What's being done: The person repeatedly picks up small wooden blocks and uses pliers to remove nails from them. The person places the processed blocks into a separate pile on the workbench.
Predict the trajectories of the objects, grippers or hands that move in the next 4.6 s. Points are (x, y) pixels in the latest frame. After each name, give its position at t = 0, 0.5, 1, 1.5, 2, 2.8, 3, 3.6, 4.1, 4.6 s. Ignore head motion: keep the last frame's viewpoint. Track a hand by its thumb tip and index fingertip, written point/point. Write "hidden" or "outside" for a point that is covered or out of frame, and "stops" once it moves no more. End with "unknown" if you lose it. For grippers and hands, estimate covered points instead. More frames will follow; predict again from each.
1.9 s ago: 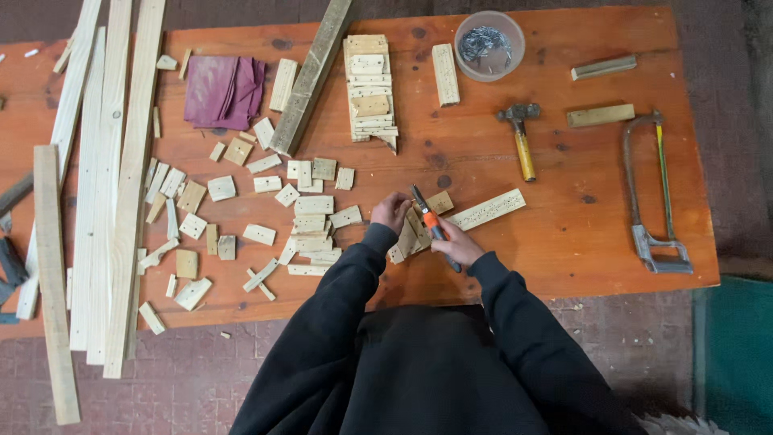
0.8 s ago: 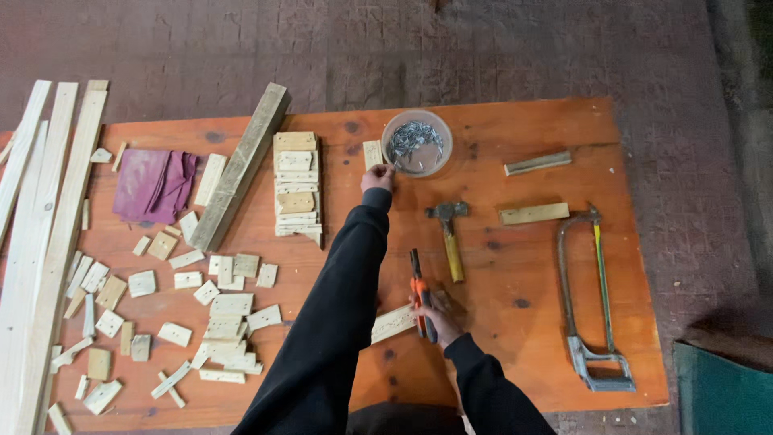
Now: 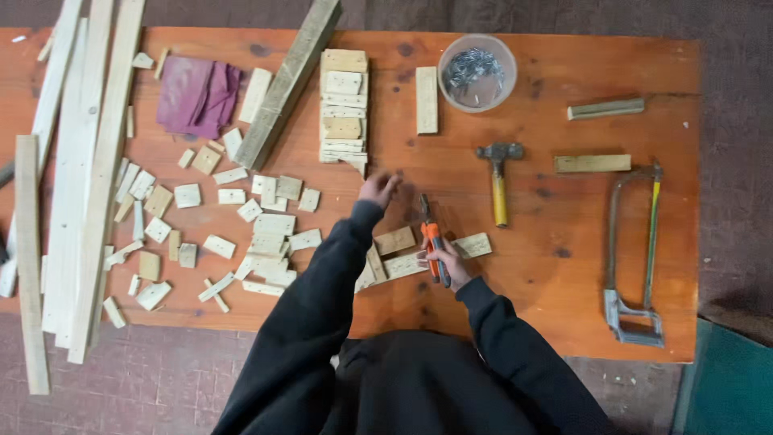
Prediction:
orange-handled pliers: (431, 233) (394, 267) (383, 294) (378, 291) (380, 290) (392, 282) (397, 285) (419, 264) (467, 226) (478, 223)
left hand: (397, 175)/(397, 182) (365, 262)/(366, 245) (362, 277)/(364, 258) (363, 277)/(367, 252) (364, 278)/(369, 251) (365, 276)/(371, 251) (368, 267)/(371, 238) (406, 232)/(402, 229) (435, 147)/(432, 148) (460, 103)/(457, 104)
right hand: (424, 254)/(423, 240) (386, 291)/(389, 277) (379, 331)/(388, 304) (376, 326)/(383, 306) (374, 323)/(384, 301) (385, 314)/(392, 296) (387, 311)/(391, 304) (416, 283)/(415, 269) (462, 242)/(458, 228) (471, 240)/(468, 228)

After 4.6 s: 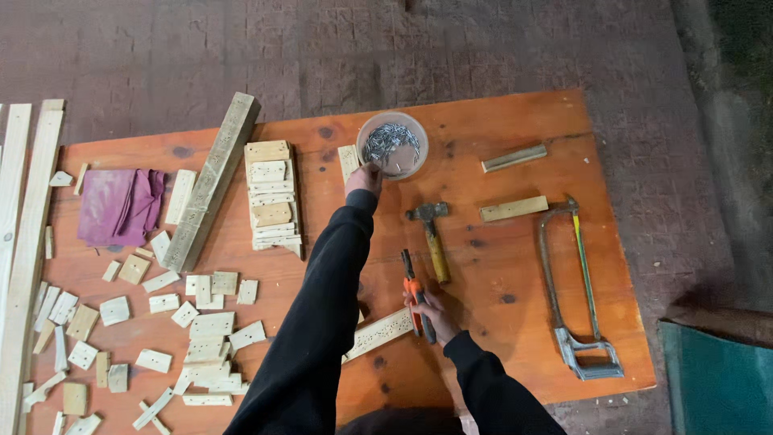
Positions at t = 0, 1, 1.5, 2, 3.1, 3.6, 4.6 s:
orange-handled pliers: (413, 289) (352, 334) (340, 332) (277, 355) (302, 365) (299, 360) (292, 359)
narrow tan wooden block: (325, 335) (325, 335) (320, 329) (234, 325) (203, 311) stops
left hand: (381, 172)/(379, 172) (316, 314)/(315, 309) (302, 318)/(304, 311) (219, 324)/(214, 317) (300, 355)/(279, 333) (308, 358)/(282, 335) (304, 356)/(284, 340)
right hand: (409, 307)/(405, 295) (353, 354)/(351, 349) (338, 350)/(338, 342) (275, 375)/(274, 367) (308, 402)/(311, 375) (308, 396)/(309, 372) (297, 401)/(299, 373)

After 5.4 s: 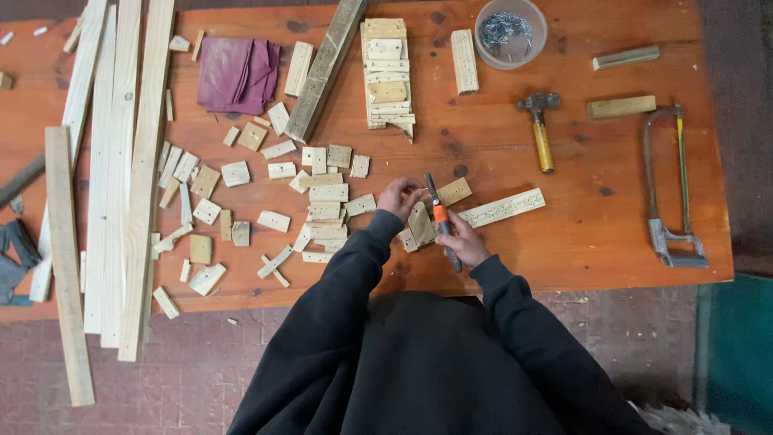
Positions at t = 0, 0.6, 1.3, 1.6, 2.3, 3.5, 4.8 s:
orange-handled pliers: (440, 214) (483, 191) (520, 158) (518, 169) (470, 199) (436, 252) (435, 252)
left hand: (421, 189)/(419, 185) (443, 169)/(438, 170) (487, 78)/(483, 78) (492, 61)/(490, 60) (411, 172)/(410, 170) (414, 245)/(396, 208) (421, 246)/(409, 202)
right hand: (434, 240)/(433, 220) (482, 209)/(475, 198) (519, 173)/(512, 159) (518, 184)/(509, 177) (471, 227)/(475, 206) (439, 281)/(442, 261) (436, 278)/(440, 259)

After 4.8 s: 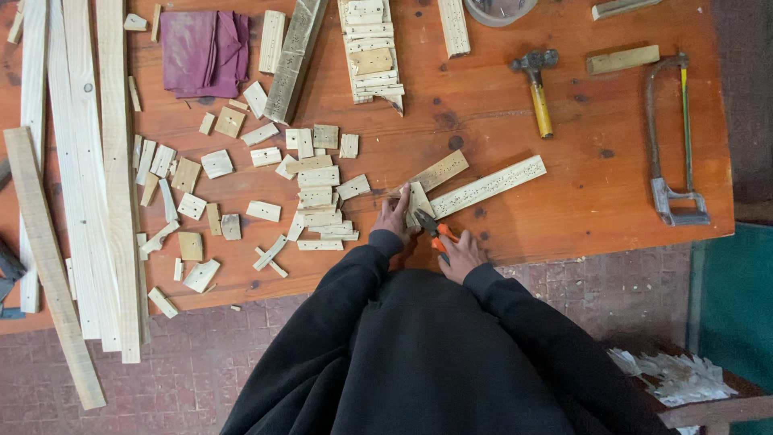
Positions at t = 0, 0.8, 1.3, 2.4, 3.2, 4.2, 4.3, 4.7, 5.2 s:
left hand: (422, 228)/(407, 183) (416, 215)/(409, 184) (418, 215)/(412, 182) (417, 212)/(410, 181) (421, 212)/(410, 183) (413, 214)/(412, 183) (412, 213)/(411, 184) (419, 223)/(406, 182) (423, 221)/(407, 180)
right hand: (440, 259)/(442, 239) (432, 259)/(438, 239) (433, 262)/(439, 239) (432, 261)/(452, 231) (444, 239)/(451, 236) (426, 258)/(452, 233) (428, 259)/(451, 236) (431, 256)/(453, 229) (431, 257)/(454, 226)

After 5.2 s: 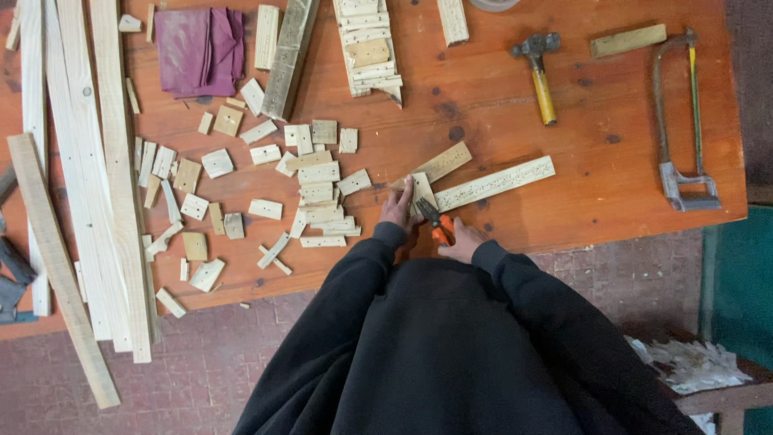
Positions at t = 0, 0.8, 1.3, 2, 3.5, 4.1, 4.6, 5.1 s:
orange-handled pliers: (437, 222) (438, 221) (452, 199) (478, 163) (512, 134) (458, 173) (425, 161) (408, 182)
wide pale wooden block: (422, 192) (422, 192) (422, 192) (422, 192) (422, 192) (425, 191) (394, 186) (322, 183)
left hand: (425, 216)/(407, 175) (416, 219)/(408, 175) (413, 194)/(402, 167) (463, 131)/(459, 133) (437, 104)/(434, 103) (412, 170)/(411, 169) (378, 178)/(376, 179) (308, 177)/(306, 178)
right hand: (434, 252)/(456, 220) (446, 248)/(461, 217) (447, 212)/(452, 210) (477, 174)/(469, 168) (509, 144)/(499, 135) (453, 185)/(451, 182) (422, 172)/(421, 158) (403, 196)/(402, 189)

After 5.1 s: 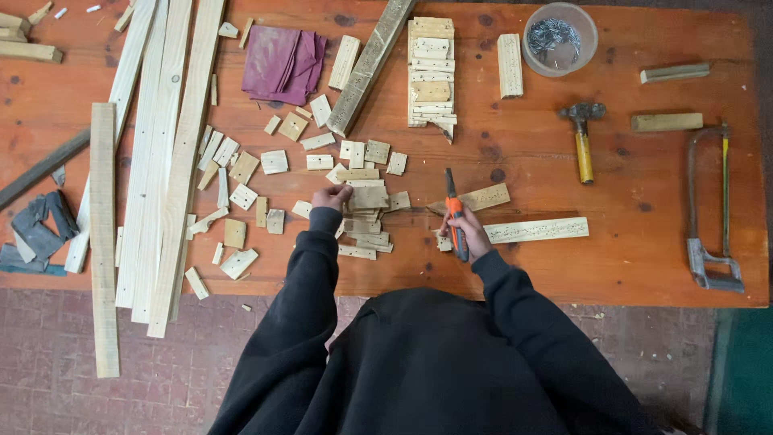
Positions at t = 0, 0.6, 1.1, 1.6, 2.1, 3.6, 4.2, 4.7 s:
orange-handled pliers: (454, 209) (502, 233) (532, 235) (540, 207) (525, 166) (528, 193) (538, 222) (493, 183)
long pale speckled wooden slat: (513, 232) (513, 232) (513, 232) (513, 232) (513, 232) (523, 230) (511, 201) (519, 199)
brown wooden slat with angled end: (475, 201) (475, 201) (477, 199) (477, 184) (479, 102) (496, 70) stops
left hand: (355, 189)/(352, 190) (377, 194)/(376, 190) (472, 219)/(466, 193) (478, 200)/(466, 184) (491, 116)/(469, 105) (492, 251)/(490, 223) (482, 218)/(480, 201) (454, 223)/(443, 187)
right hand: (447, 221)/(447, 214) (494, 244)/(493, 239) (524, 244)/(525, 242) (533, 218)/(532, 213) (517, 180)/(521, 170) (519, 205)/(522, 198) (526, 236)/(530, 230) (484, 205)/(494, 192)

